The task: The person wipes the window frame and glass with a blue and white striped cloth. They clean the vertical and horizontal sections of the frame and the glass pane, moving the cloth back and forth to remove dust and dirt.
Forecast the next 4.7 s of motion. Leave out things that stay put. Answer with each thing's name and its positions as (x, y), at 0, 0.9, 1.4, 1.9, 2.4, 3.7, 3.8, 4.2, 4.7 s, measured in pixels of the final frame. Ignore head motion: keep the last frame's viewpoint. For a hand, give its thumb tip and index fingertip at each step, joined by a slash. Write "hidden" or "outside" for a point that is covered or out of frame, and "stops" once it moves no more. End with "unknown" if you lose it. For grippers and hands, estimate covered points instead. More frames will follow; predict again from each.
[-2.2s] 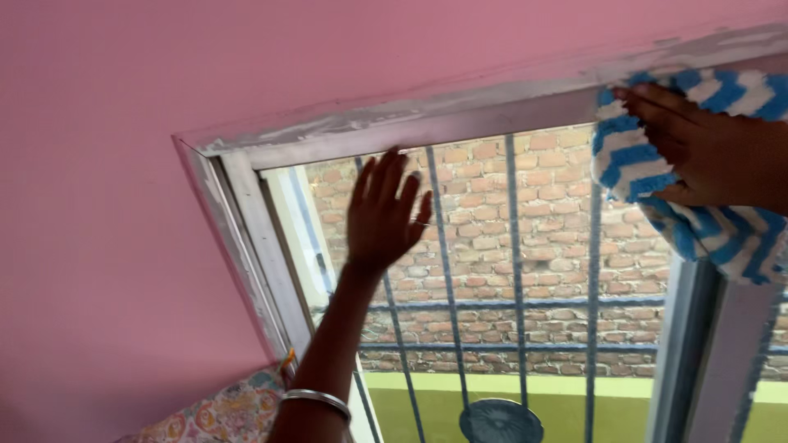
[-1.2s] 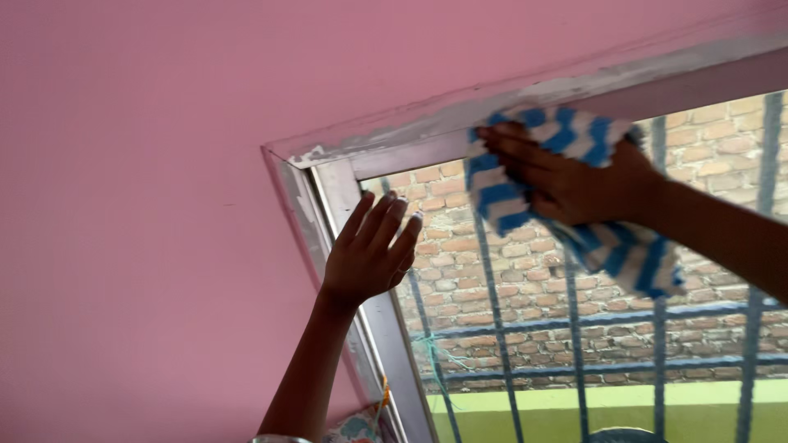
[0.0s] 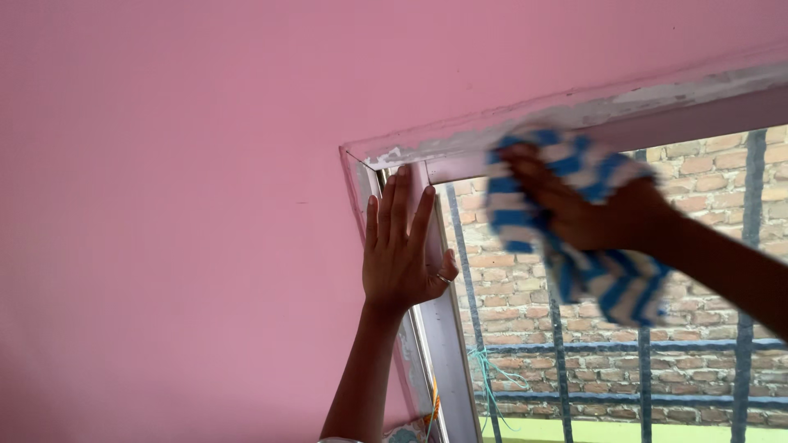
blue and white striped cloth: (576, 219) outside outside (731, 188) outside outside outside outside (721, 194)
left hand: (449, 245)/(428, 188) (589, 181)/(581, 131) (583, 191)/(576, 138) (569, 179)/(557, 138) (768, 190)/outside (777, 208)/(773, 157) (756, 201)/(748, 155) (567, 207)/(548, 179) (547, 207)/(534, 177)
right hand: (547, 195)/(511, 162) (714, 167)/(688, 123) (773, 181)/(732, 119) (690, 194)/(647, 146) (769, 190)/(758, 145) outside/(765, 150) (739, 209)/(710, 161) (787, 187)/(764, 129) (673, 220)/(654, 166)

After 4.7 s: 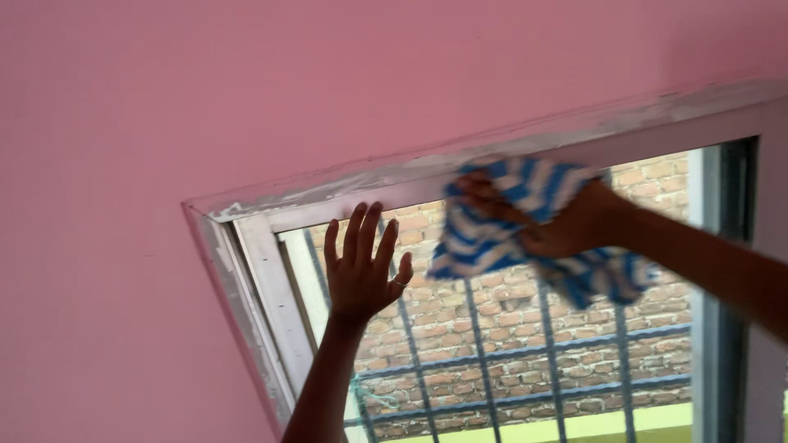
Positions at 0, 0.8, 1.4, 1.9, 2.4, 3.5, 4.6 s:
blue and white striped cloth: (542, 228) (512, 232) (399, 255) (335, 265) (342, 322) (401, 294) (624, 248)
left hand: (402, 246)/(388, 219) (376, 237)/(356, 209) (348, 274)/(309, 228) (306, 280)/(250, 223) (289, 292)/(240, 229) (388, 299)/(355, 233) (652, 248)/(625, 180)
right hand: (512, 251)/(494, 206) (439, 236)/(422, 188) (409, 263)/(396, 217) (307, 291)/(293, 240) (308, 335)/(297, 280) (370, 301)/(360, 240) (588, 252)/(585, 192)

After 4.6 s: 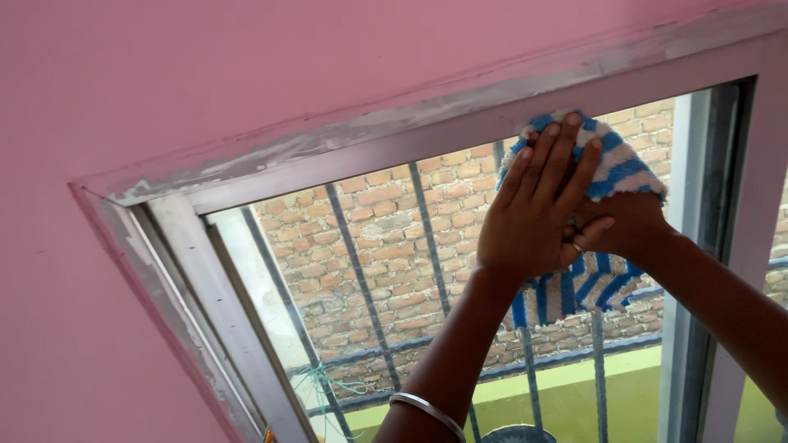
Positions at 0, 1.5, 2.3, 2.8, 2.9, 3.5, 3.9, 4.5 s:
blue and white striped cloth: (585, 215) (528, 280) (586, 265) (452, 286) (476, 284) (357, 311) (305, 304) (336, 352)
left hand: (615, 217)/(591, 141) (505, 243)/(449, 205) (523, 272)/(501, 221) (394, 270)/(373, 244) (387, 274)/(370, 251) (282, 312)/(244, 247) (272, 379)/(246, 272) (305, 357)/(288, 287)
right hand: (547, 218)/(546, 153) (502, 270)/(527, 217) (520, 272)/(554, 203) (407, 283)/(434, 228) (425, 269)/(458, 219) (302, 327)/(326, 247) (253, 313)/(279, 256) (295, 370)/(322, 316)

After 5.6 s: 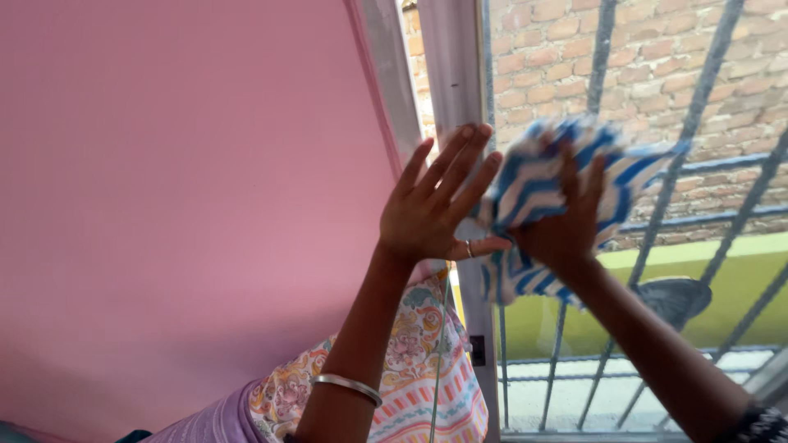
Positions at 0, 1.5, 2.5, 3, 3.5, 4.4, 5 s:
blue and white striped cloth: (566, 207) outside (764, 178) outside outside outside outside
left hand: (513, 245)/(496, 148) (653, 173)/(646, 94) (702, 134)/(657, 72) (731, 169)/(720, 63) (762, 92)/(730, 68) outside outside
right hand: (492, 215)/(522, 159) (693, 97)/(768, 22) (699, 191)/(738, 125) (714, 191)/outside (726, 161)/outside outside outside

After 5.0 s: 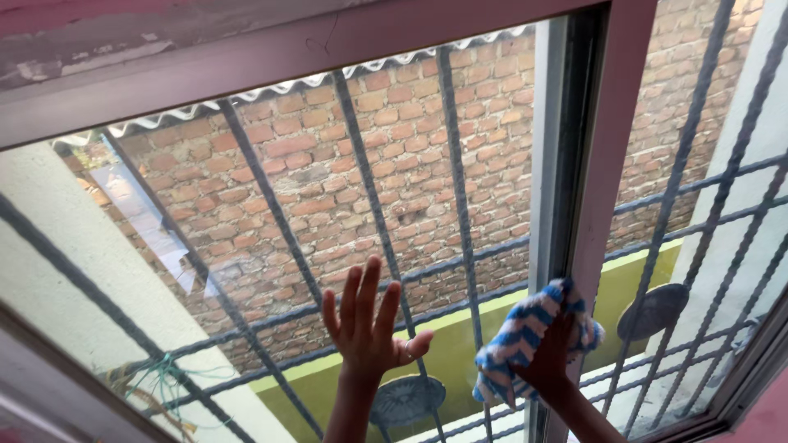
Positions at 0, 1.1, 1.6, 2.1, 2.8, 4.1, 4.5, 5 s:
blue and white striped cloth: (536, 341) (442, 345) (428, 356) (343, 355) (357, 378) (483, 353) (507, 299) (507, 350)
left hand: (426, 333)/(390, 280) (347, 408)/(315, 381) (321, 406)/(297, 366) outside/(279, 420) (341, 416)/(328, 402) (476, 377)/(460, 358) (496, 343)/(487, 324) (494, 388)/(497, 371)
right hand: (486, 340)/(542, 281) (398, 344)/(436, 288) (396, 356)/(424, 312) (308, 356)/(336, 324) (334, 400)/(353, 360) (471, 371)/(495, 325) (502, 328)/(536, 288) (508, 376)/(511, 351)

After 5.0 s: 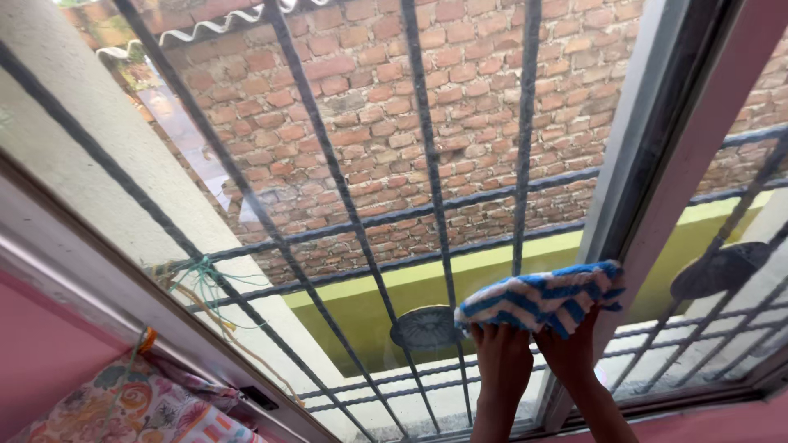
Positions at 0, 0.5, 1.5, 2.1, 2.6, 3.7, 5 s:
blue and white striped cloth: (542, 299) (478, 288) (400, 338) (541, 315) (539, 330) (390, 356) (557, 268)
left hand: (522, 335)/(527, 318) (446, 330)/(451, 310) (399, 357)/(390, 344) (527, 342)/(527, 324) (513, 360)/(515, 350) (379, 384)/(371, 371) (528, 304)/(526, 302)
right hand: (538, 325)/(546, 300) (463, 314)/(510, 276) (386, 357)/(395, 317) (521, 334)/(562, 299) (517, 345)/(513, 327) (375, 380)/(385, 339) (540, 293)/(559, 267)

